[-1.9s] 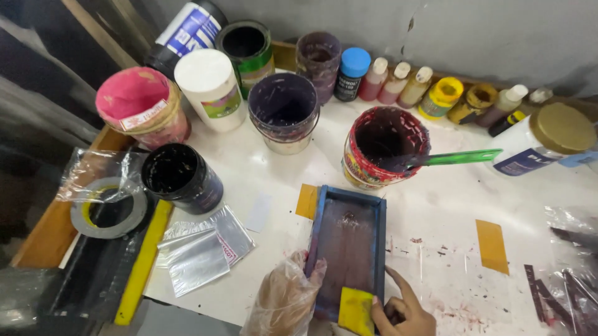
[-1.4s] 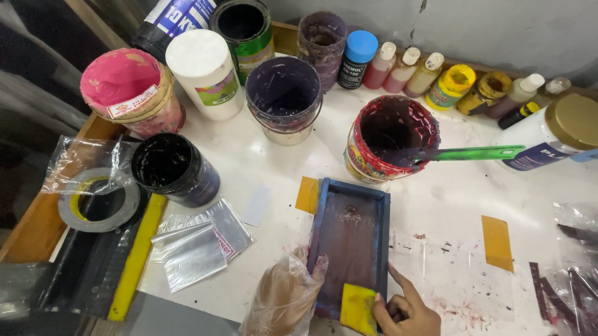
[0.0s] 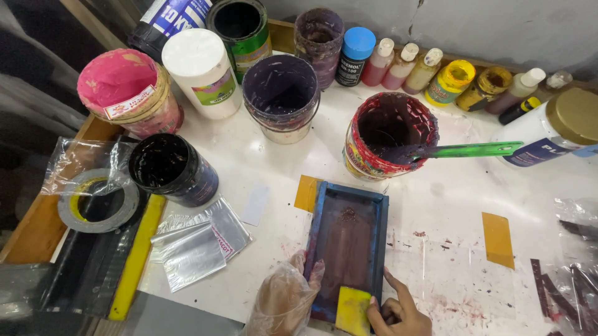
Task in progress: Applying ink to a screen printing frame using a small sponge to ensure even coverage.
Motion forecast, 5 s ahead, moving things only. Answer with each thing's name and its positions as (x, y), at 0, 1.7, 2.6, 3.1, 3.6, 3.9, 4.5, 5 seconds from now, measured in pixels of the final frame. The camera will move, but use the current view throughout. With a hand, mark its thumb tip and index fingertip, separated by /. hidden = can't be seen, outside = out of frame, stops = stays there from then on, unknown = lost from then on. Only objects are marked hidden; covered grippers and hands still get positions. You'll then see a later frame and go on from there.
small yellow sponge squeegee: (353, 311) (353, 311) (348, 299) (351, 227) (353, 224) (350, 224) (353, 225) (359, 219)
left hand: (322, 262)/(303, 252) (314, 268)/(306, 236) (325, 299)/(303, 258) (328, 301)/(306, 255) (313, 249)/(314, 224) (315, 248)/(316, 226) (319, 258)/(319, 220) (315, 253)/(319, 219)
right hand: (365, 296)/(386, 271) (366, 293)/(381, 269) (353, 312)/(351, 291) (361, 229)/(355, 220) (363, 227)/(357, 218) (360, 230)/(353, 220) (365, 231)/(355, 221) (370, 225)/(363, 215)

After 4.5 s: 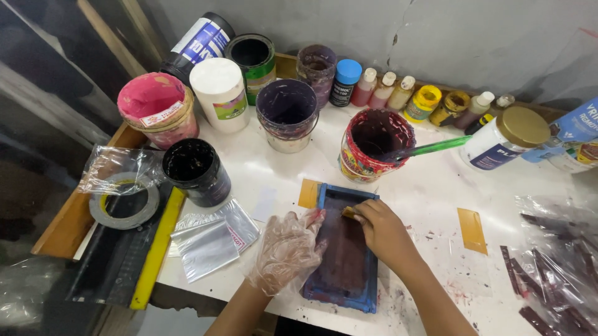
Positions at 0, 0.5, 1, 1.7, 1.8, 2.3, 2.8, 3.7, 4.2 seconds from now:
small yellow sponge squeegee: (351, 213) (355, 209) (354, 210) (350, 214) (348, 216) (344, 257) (347, 238) (348, 240) (344, 229)
right hand: (362, 219)/(353, 212) (365, 214)/(359, 207) (363, 216)/(358, 207) (358, 221)/(351, 213) (359, 228)/(350, 218) (355, 272)/(343, 258) (358, 249)/(352, 240) (358, 252)/(352, 244) (356, 239)/(345, 231)

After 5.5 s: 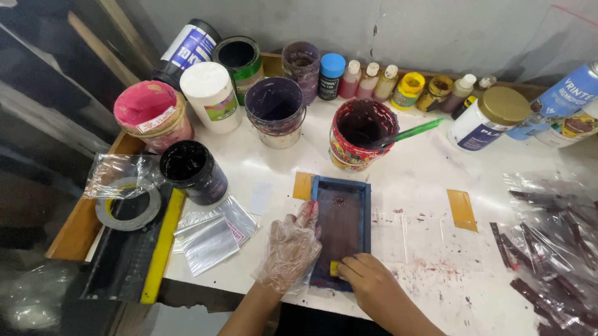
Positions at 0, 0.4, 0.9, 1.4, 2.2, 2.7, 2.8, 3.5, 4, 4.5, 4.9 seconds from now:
blue screen printing frame: (339, 234) (339, 234) (339, 234) (339, 234) (339, 234) (339, 234) (339, 234) (339, 234) (336, 234) (305, 228) (280, 237)
small yellow sponge squeegee: (337, 268) (341, 212) (337, 273) (338, 227) (340, 223) (335, 275) (337, 277) (358, 284) stops
left hand: (315, 228)/(314, 201) (308, 232)/(314, 205) (315, 227)/(314, 202) (310, 231)/(313, 202) (312, 231)/(313, 203) (314, 230)/(314, 202) (314, 229)/(315, 203) (318, 239)/(300, 223) (311, 244)/(297, 227) (278, 239)/(272, 230) (253, 255)/(237, 241)
right hand: (350, 275)/(338, 266) (352, 219)/(342, 212) (347, 283)/(335, 271) (352, 234)/(339, 229) (348, 232)/(344, 223) (351, 282)/(336, 268) (347, 285)/(339, 271) (376, 266)/(378, 244) (374, 267)/(375, 247) (372, 266)/(374, 247) (344, 265)/(346, 251)

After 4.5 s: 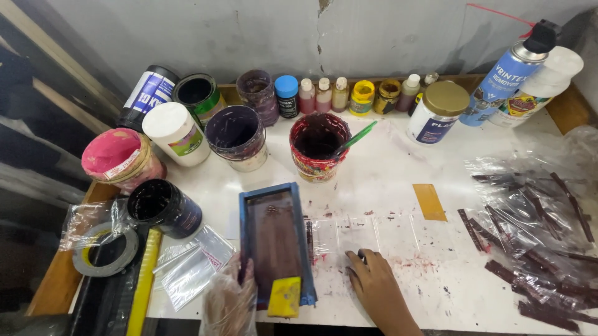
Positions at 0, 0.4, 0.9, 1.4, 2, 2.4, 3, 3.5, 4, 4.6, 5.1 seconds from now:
blue screen printing frame: (276, 246) (255, 259) (248, 263) (252, 264) (318, 252) (320, 243) (322, 247) (321, 248) stops
small yellow sponge squeegee: (285, 297) (285, 297) (285, 297) (285, 297) (285, 297) (285, 297) (285, 297) (285, 297) (294, 295) (258, 302) (232, 232)
flat clear plastic strip: (385, 236) (376, 239) (360, 244) stops
left hand: (249, 261)/(246, 253) (229, 281)/(215, 269) (221, 286)/(208, 274) (225, 285)/(211, 274) (295, 263)/(280, 252) (299, 252)/(286, 243) (301, 294)/(303, 256) (298, 291)/(296, 256) (308, 277)/(297, 246) (316, 295)/(289, 251) (314, 290)/(286, 255)
right hand: (350, 273)/(348, 253) (322, 276)/(322, 262) (308, 270)/(308, 258) (310, 274)/(307, 262) (342, 275)/(351, 251) (347, 261)/(352, 240) (346, 269)/(352, 246) (345, 274)/(353, 248) (331, 324)/(330, 285) (336, 300)/(329, 283) (327, 222)/(321, 212)

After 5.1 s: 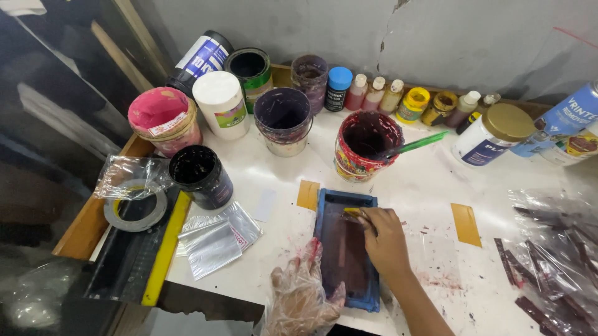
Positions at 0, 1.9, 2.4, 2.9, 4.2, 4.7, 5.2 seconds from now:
small yellow sponge squeegee: (353, 212) (350, 250) (348, 219) (349, 258) (351, 250) (351, 252) (352, 214)
left hand: (340, 287)/(315, 246) (320, 255)/(321, 246) (275, 226)/(293, 228) (274, 225)/(293, 225) (276, 226)/(292, 230) (275, 218)/(309, 214) (275, 220)/(311, 215)
right hand: (365, 221)/(360, 210) (363, 262)/(353, 250) (360, 231)/(351, 220) (358, 276)/(347, 258) (366, 260)/(353, 251) (366, 261)/(353, 252) (359, 218)/(351, 212)

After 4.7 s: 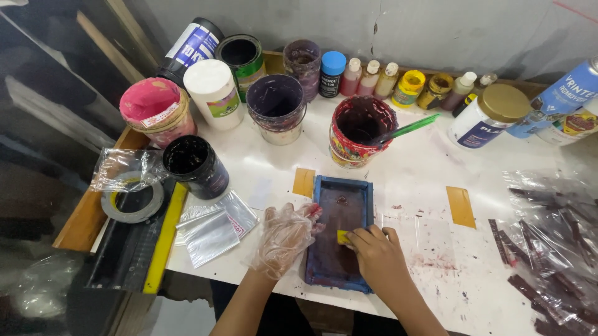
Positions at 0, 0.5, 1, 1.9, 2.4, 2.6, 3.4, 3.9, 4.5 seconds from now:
small yellow sponge squeegee: (345, 237) (344, 200) (341, 224) (348, 203) (343, 221) (344, 248) (342, 236) (342, 232) (344, 245)
left hand: (270, 206)/(304, 202) (271, 208)/(307, 202) (272, 204)/(304, 197) (304, 223)/(314, 205) (274, 210)/(302, 198) (273, 211)/(309, 204) (275, 198)/(311, 199) stops
right hand: (360, 246)/(348, 237) (353, 204)/(345, 198) (351, 228)/(343, 226) (351, 208)/(351, 207) (351, 228)/(347, 224) (359, 253)/(349, 248) (357, 245)/(345, 239) (358, 240)/(344, 233) (351, 256)/(343, 253)

